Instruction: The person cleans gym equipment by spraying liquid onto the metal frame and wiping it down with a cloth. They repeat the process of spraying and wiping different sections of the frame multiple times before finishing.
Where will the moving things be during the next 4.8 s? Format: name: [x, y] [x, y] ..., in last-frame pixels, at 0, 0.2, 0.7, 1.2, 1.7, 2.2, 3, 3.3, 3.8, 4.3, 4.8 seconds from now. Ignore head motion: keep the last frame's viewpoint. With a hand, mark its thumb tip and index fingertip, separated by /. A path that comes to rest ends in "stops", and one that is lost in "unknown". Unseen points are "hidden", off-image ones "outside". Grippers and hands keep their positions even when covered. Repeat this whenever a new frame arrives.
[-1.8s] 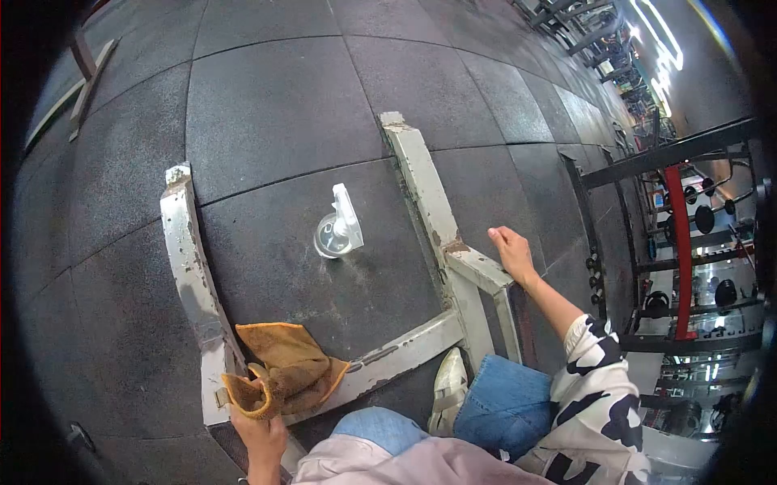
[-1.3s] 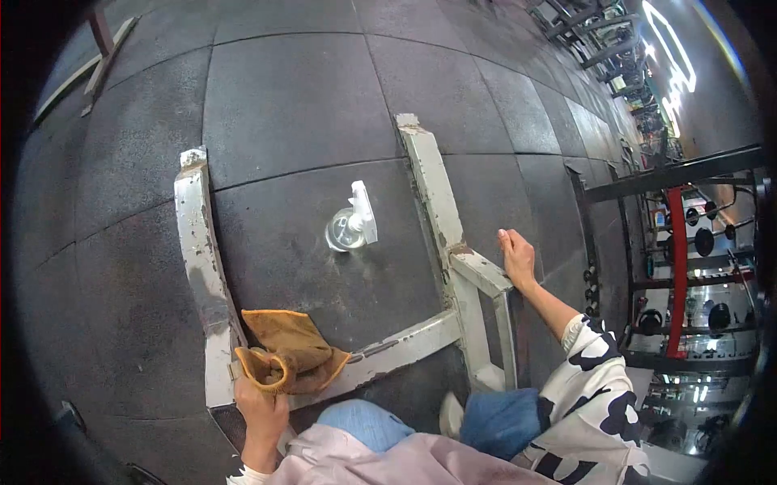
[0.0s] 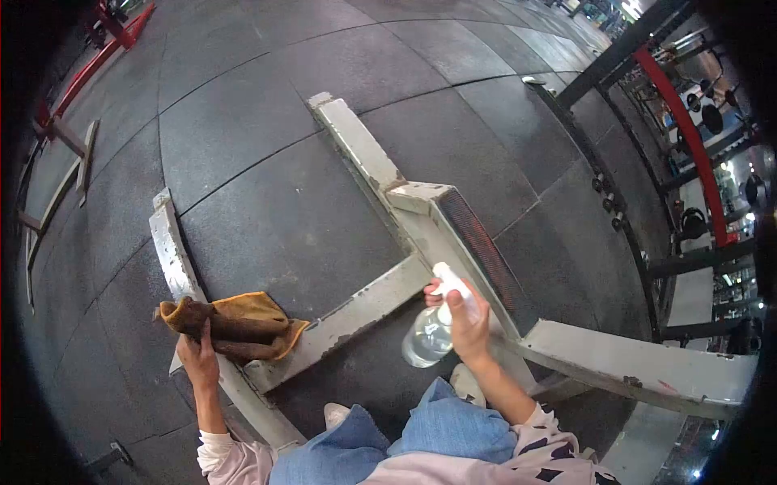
clear spray bottle with white trigger: [435, 324] [460, 326] [494, 371] [383, 265] [289, 225] [295, 228] stops
yellow-brown cleaning cloth: [237, 326] [237, 326] [239, 326] [239, 329] [235, 326] [271, 309] [450, 254] [450, 258] [446, 257] [466, 295] [458, 265]
left hand: [202, 322]/[200, 319] [202, 321]/[200, 318] [201, 322]/[199, 318] [204, 322]/[201, 318] [204, 321]/[201, 318] [275, 325]/[273, 309] [346, 311]/[328, 286] stops
right hand: [449, 291]/[435, 281] [480, 286]/[466, 283] [515, 335]/[504, 340] [364, 279]/[385, 244] [284, 243]/[289, 199] [289, 332]/[288, 294] [456, 207]/[450, 190] [452, 211]/[440, 193] [454, 209]/[442, 192] [501, 304]/[496, 278] [477, 242]/[473, 216]

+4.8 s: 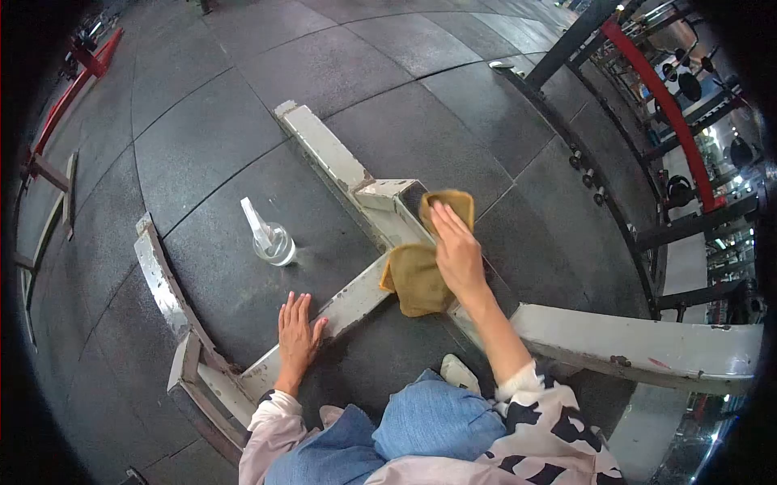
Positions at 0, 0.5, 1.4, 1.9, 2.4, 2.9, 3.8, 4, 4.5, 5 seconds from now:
yellow-brown cleaning cloth: [427, 258] [436, 276] [421, 258] [462, 366] [645, 302] [498, 265] [491, 274] [455, 253] [501, 276] [418, 195]
left hand: [324, 318]/[305, 295] [326, 318]/[309, 294] [324, 318]/[306, 295] [318, 317]/[300, 297] [325, 278]/[305, 249] [268, 340]/[240, 315] [421, 272]/[434, 270] [439, 263]/[455, 262] [437, 277]/[447, 273] [460, 281]/[450, 271]
right hand: [444, 233]/[436, 208] [453, 253]/[450, 225] [419, 212]/[413, 188] [531, 386]/[524, 376] [666, 305]/[663, 292] [527, 274]/[516, 266] [514, 303]/[496, 305] [475, 275]/[457, 272] [517, 305]/[498, 298] [426, 215]/[406, 201]

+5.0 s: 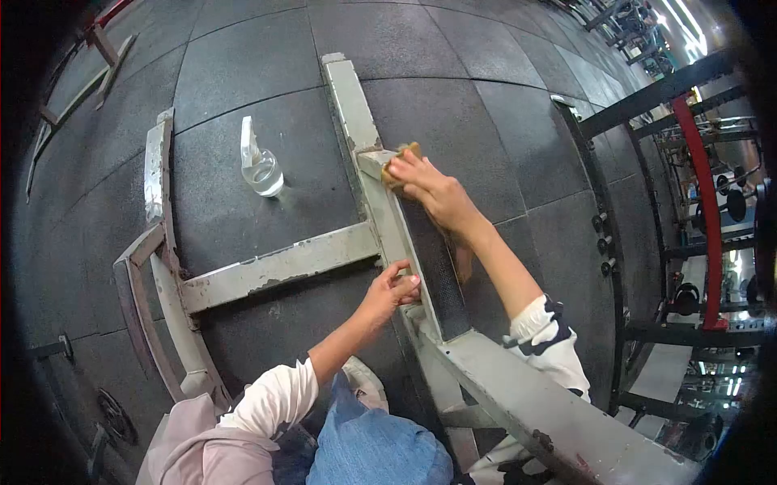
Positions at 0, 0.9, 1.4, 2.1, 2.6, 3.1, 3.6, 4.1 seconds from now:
yellow-brown cleaning cloth: [407, 170] [407, 177] [456, 286] [466, 300] [456, 266] [450, 225] [467, 270] [444, 226]
left hand: [417, 275]/[415, 263] [427, 292]/[407, 262] [427, 291]/[408, 262] [427, 292]/[406, 264] [428, 293]/[398, 245] stops
right hand: [407, 193]/[392, 171] [415, 198]/[399, 179] [461, 323]/[443, 319] [451, 348]/[437, 348] [455, 279]/[445, 271] [424, 176]/[414, 162] [468, 309]/[463, 302] [423, 179]/[413, 172]

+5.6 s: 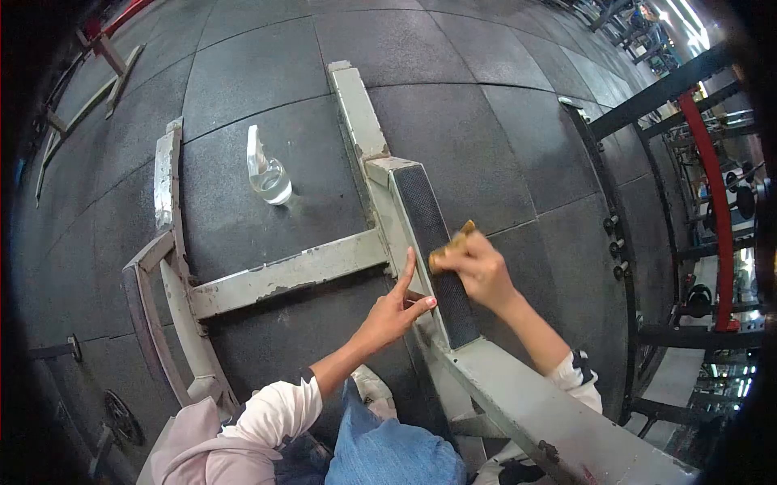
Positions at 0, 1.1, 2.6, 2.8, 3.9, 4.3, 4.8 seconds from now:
yellow-brown cleaning cloth: [452, 249] [446, 253] [471, 272] [476, 277] [480, 286] [494, 291] outside
left hand: [435, 301]/[407, 250] [436, 309]/[406, 251] [435, 308]/[406, 251] [435, 308]/[405, 249] [436, 308]/[406, 249] [435, 308]/[406, 246] [305, 275]/[304, 245]
right hand: [455, 263]/[441, 259] [452, 262]/[437, 261] [476, 320]/[462, 326] [489, 332]/[474, 339] [488, 336]/[467, 346] [530, 328]/[517, 329] outside

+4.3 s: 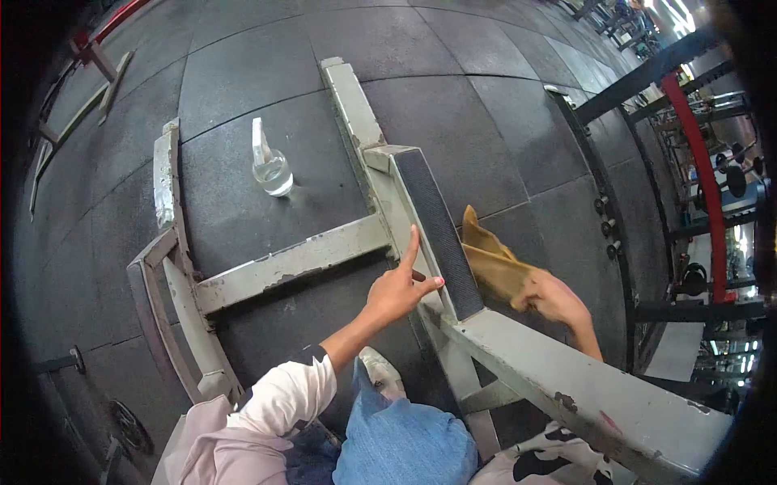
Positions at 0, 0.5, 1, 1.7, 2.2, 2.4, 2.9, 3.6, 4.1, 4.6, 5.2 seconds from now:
clear spray bottle with white trigger: [270, 167] [270, 167] [270, 167] [270, 167] [270, 167] [256, 163] [334, 277] [398, 342] [292, 205] [268, 184] [268, 184]
yellow-brown cleaning cloth: [494, 264] [529, 457] [301, 278] [259, 262] [199, 237] [201, 237] [193, 234] [212, 245] [193, 238] [210, 238] [278, 273]
left hand: [441, 281]/[409, 225] [317, 253]/[313, 227] [290, 318]/[314, 251] [235, 231]/[246, 236] [179, 202]/[198, 204] [179, 201]/[197, 204] [166, 192]/[185, 192] [191, 194]/[211, 195] [169, 194]/[191, 191] [188, 196]/[203, 198] [260, 236]/[284, 246]
right hand: [531, 298]/[519, 300] [531, 463]/[518, 462] [287, 238]/[286, 218] [282, 177]/[317, 144] [239, 163]/[270, 115] [233, 175]/[257, 123] [339, 245]/[341, 232] [415, 300]/[411, 303] [260, 203]/[288, 179] [254, 195]/[282, 157] [296, 317]/[310, 274]

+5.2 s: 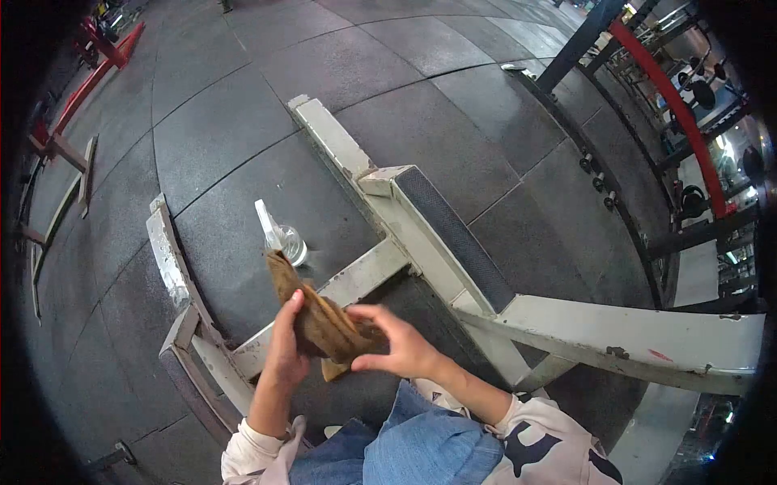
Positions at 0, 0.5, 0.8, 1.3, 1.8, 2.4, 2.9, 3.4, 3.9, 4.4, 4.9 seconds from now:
yellow-brown cleaning cloth: [323, 323] [410, 314] [418, 296] [409, 262] [404, 255] [428, 289] [400, 240] [398, 242] [433, 287] stops
left hand: [295, 292]/[318, 295] [293, 295]/[298, 289] [213, 297]/[208, 290] [202, 299]/[197, 295] [193, 300]/[190, 295] [197, 297]/[194, 292] [197, 296]/[195, 291] [195, 294]/[193, 289] [197, 292]/[195, 288] [189, 289]/[188, 284] [177, 287]/[175, 282]
right hand: [355, 358]/[354, 314] [445, 301]/[434, 295] [432, 285]/[460, 277] [391, 240]/[408, 237] [394, 235]/[406, 229] [411, 276]/[430, 262] [373, 217]/[387, 199] [386, 250]/[394, 221] [431, 301]/[436, 282] [435, 282]/[442, 269] [434, 279]/[441, 271]

